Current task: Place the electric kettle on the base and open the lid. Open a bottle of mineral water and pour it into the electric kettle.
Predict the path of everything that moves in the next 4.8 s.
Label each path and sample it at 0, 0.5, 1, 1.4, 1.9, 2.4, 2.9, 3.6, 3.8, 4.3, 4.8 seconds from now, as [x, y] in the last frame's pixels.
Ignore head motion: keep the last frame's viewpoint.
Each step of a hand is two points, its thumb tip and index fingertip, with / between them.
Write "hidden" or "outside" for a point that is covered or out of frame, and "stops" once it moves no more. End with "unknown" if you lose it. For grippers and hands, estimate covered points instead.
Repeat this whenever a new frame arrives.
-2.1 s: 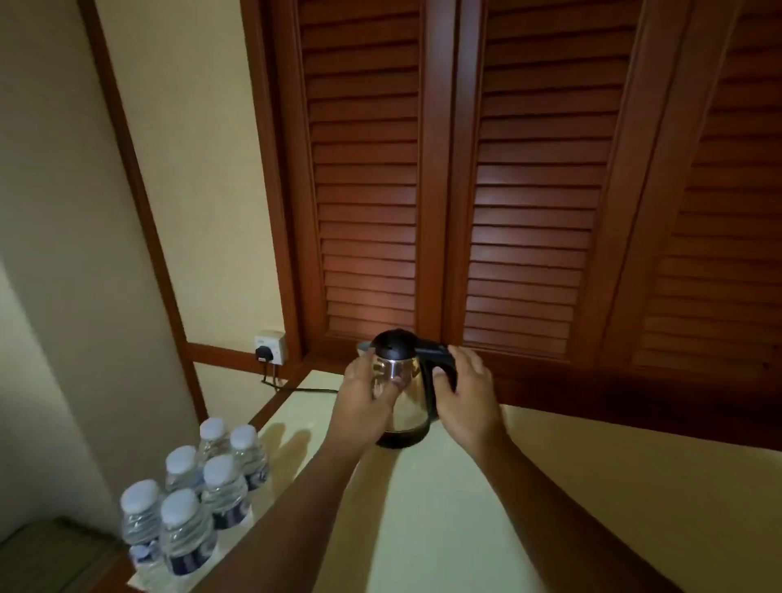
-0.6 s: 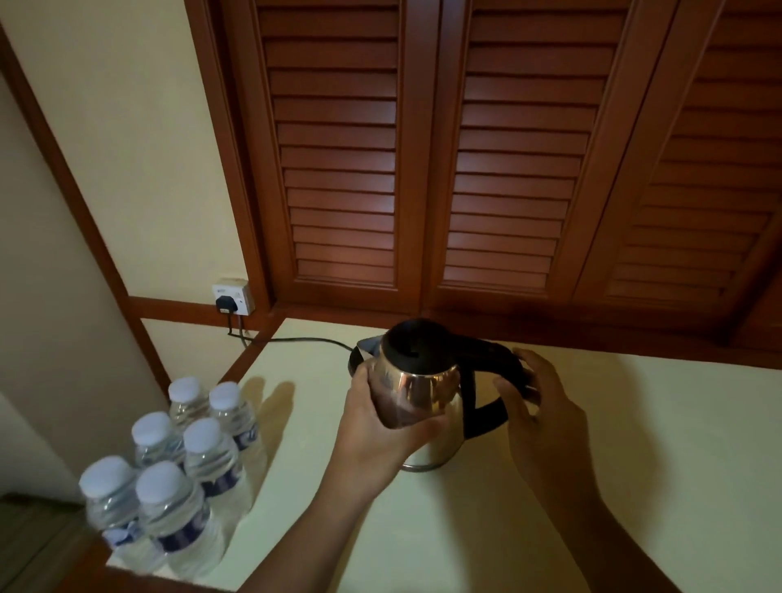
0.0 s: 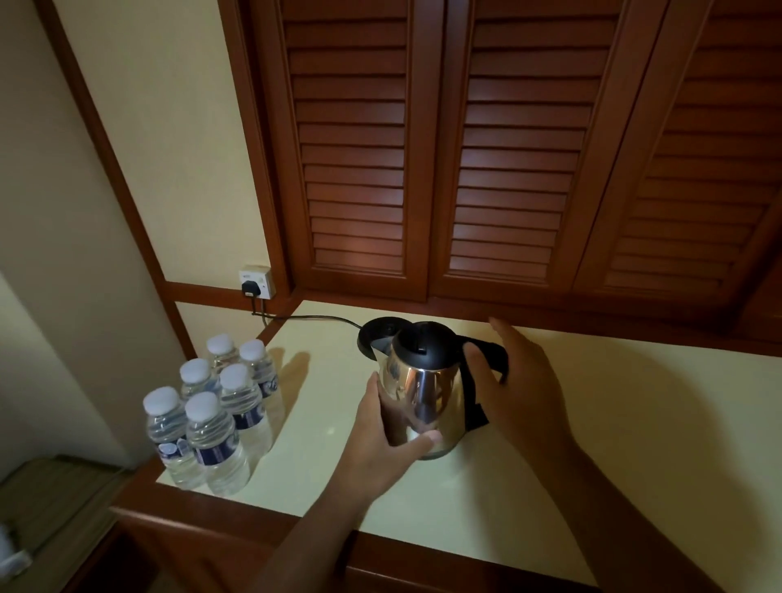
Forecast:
small water bottle with blue label: [217, 447] [217, 447] [217, 447] [217, 447] [217, 447] [235, 437] [246, 445] [393, 464] [396, 480] [394, 489] [377, 456]
white bottle cap: [203, 406] [203, 406] [203, 406] [203, 406] [203, 406] [214, 400] [234, 407] [393, 427] [394, 441] [408, 448] [476, 474]
left hand: [446, 436]/[398, 367] [433, 439]/[398, 379] [431, 443]/[397, 379] [431, 440]/[394, 383] [342, 456]/[324, 404] [168, 474]/[162, 436] [233, 487]/[189, 433] [389, 498]/[395, 447] [394, 512]/[400, 443] [387, 524]/[395, 469] [377, 490]/[379, 444]
right hand: [470, 347]/[489, 322] [420, 319]/[432, 320] [527, 337]/[506, 337] [455, 423]/[454, 399] [374, 449]/[375, 415] [196, 426]/[200, 388] [177, 433]/[201, 401] [386, 441]/[355, 420] [404, 464]/[350, 435] [401, 472]/[383, 435] [471, 479]/[475, 484]

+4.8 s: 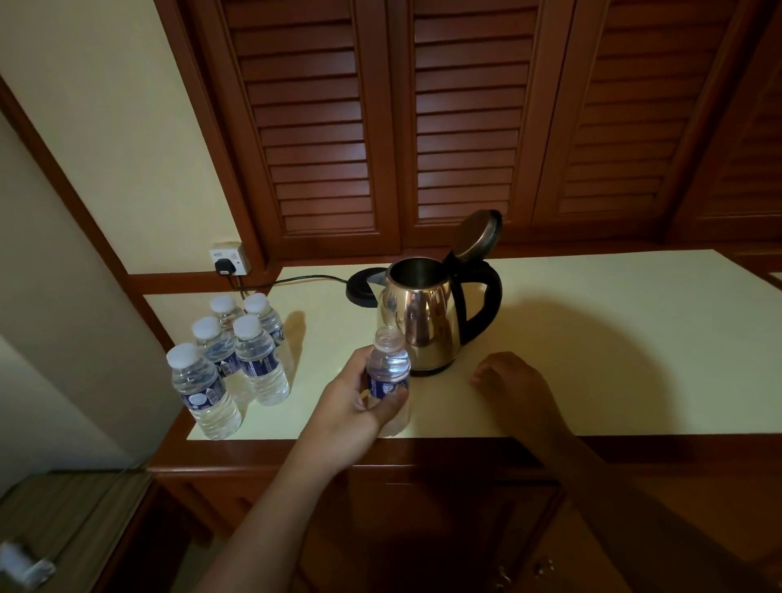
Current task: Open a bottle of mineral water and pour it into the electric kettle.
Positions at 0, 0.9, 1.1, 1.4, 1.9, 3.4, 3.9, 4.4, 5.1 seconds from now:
small water bottle with blue label: [389, 381] [376, 290] [379, 266] [375, 256] [383, 261] [373, 227] [375, 275] [408, 387] [416, 397]
white bottle cap: [477, 379] hidden hidden hidden hidden hidden hidden [466, 363] [465, 365]
left hand: [401, 392]/[395, 356] [390, 302]/[383, 262] [391, 281]/[374, 233] [377, 273]/[373, 234] [364, 273]/[385, 234] [360, 264]/[399, 226] [384, 283]/[363, 247] [426, 397]/[420, 361] [430, 399]/[434, 375]
right hand: [475, 378]/[479, 382] [468, 389]/[499, 351] [468, 389]/[499, 351] [468, 388]/[497, 350] [472, 389]/[499, 350] [467, 388]/[495, 352] [466, 373]/[479, 363] [455, 377]/[454, 354] [470, 368]/[449, 342]

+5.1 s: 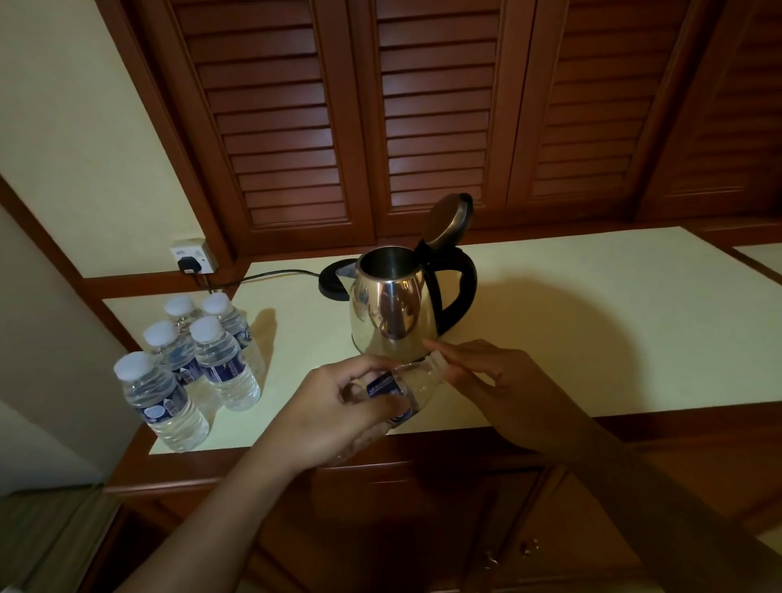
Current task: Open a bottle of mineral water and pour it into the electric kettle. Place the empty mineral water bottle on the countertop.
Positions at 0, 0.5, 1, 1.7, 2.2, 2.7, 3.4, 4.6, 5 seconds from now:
small water bottle with blue label: [389, 396] [386, 419] [478, 372] [694, 235] [712, 207] [697, 203] stops
white bottle cap: [437, 361] [446, 362] [613, 262] [725, 195] [731, 177] [711, 171] stops
left hand: [405, 396]/[408, 370] [400, 382]/[444, 438] [488, 348]/[497, 352] [687, 260]/[684, 226] [712, 222]/[701, 200] [697, 217]/[683, 202] [680, 245]/[671, 219] [243, 434]/[221, 410] [203, 402]/[120, 401]
right hand: [445, 361]/[422, 335] [444, 367]/[439, 372] [504, 307]/[548, 347] [722, 215]/[705, 205] [736, 254]/[716, 256] [752, 243]/[718, 239] [714, 245]/[692, 244] [307, 417]/[301, 381] [301, 424]/[299, 384]

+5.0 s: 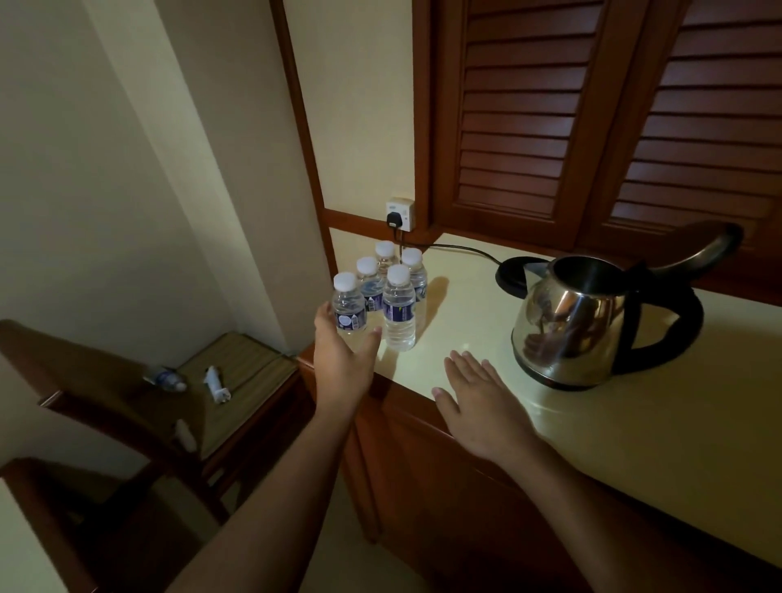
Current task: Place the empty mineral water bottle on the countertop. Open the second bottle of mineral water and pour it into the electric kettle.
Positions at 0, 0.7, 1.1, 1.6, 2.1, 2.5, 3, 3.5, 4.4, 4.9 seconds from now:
small water bottle with blue label: [349, 313] [452, 363] [610, 386] [640, 396] [581, 362] [554, 365] [540, 335] [542, 264] [552, 246] [559, 234]
white bottle cap: [345, 281] [468, 311] [644, 316] [676, 324] [645, 311] [629, 403] [617, 414] stops
left hand: [377, 329]/[329, 302] [476, 383]/[449, 330] [614, 414]/[616, 349] [630, 425]/[658, 370] [588, 388]/[594, 331] [564, 387]/[560, 338] [552, 350]/[542, 303] [543, 280]/[538, 234] [511, 251]/[563, 220] [516, 247]/[579, 218]
right hand: [440, 385]/[449, 352] [463, 313]/[464, 285] [614, 307]/[627, 316] [666, 335]/[636, 288] [642, 321]/[627, 288] [623, 403]/[627, 407] [609, 418]/[638, 393] [599, 421]/[649, 387] [606, 419]/[629, 387] [611, 420]/[621, 393]

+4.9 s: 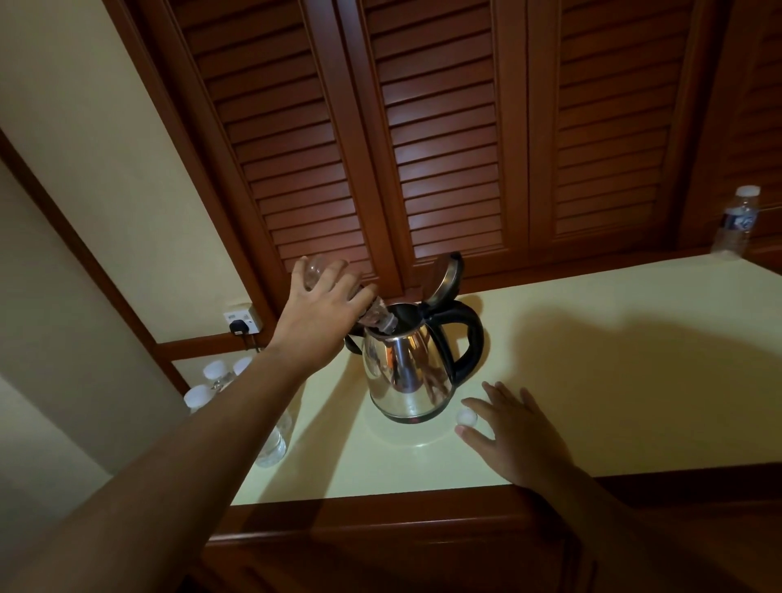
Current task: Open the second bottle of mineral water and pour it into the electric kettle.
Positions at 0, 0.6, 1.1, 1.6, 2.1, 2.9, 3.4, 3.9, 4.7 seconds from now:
small water bottle with blue label: [354, 300] [349, 293] [350, 318] [406, 431] [405, 433] [400, 434] [508, 378] [679, 287] [779, 214]
white bottle cap: [467, 417] [468, 416] [469, 415] [456, 401] [451, 399] [451, 386] [588, 313] [691, 258] [764, 193]
left hand: [328, 322]/[364, 281] [337, 326]/[373, 282] [358, 321]/[335, 295] [417, 447]/[409, 402] [412, 440]/[413, 415] [415, 409]/[452, 440] [503, 369]/[509, 381] [636, 336]/[627, 300] [753, 256]/[726, 244]
right hand: [462, 427]/[464, 399] [466, 422]/[465, 404] [465, 421]/[464, 403] [453, 419]/[447, 390] [457, 415]/[444, 386] [450, 405]/[455, 387] [527, 331]/[570, 361] [683, 258]/[661, 262] outside/[769, 247]

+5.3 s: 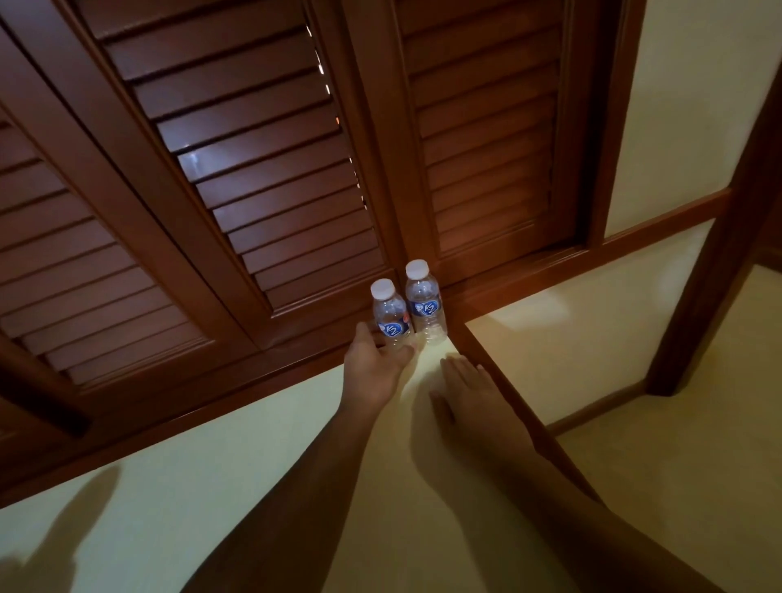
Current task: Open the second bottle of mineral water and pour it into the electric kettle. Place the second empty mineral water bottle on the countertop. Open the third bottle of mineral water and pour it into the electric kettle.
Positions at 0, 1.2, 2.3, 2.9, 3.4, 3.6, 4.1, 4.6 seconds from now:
small water bottle with blue label: [392, 322] [356, 356] hidden hidden hidden hidden hidden hidden
white bottle cap: [382, 289] [348, 316] hidden hidden hidden hidden hidden hidden
left hand: [414, 342]/[388, 332] outside/[165, 548] outside outside outside outside outside outside
right hand: [437, 392]/[441, 360] [220, 584]/[212, 526] outside outside unknown

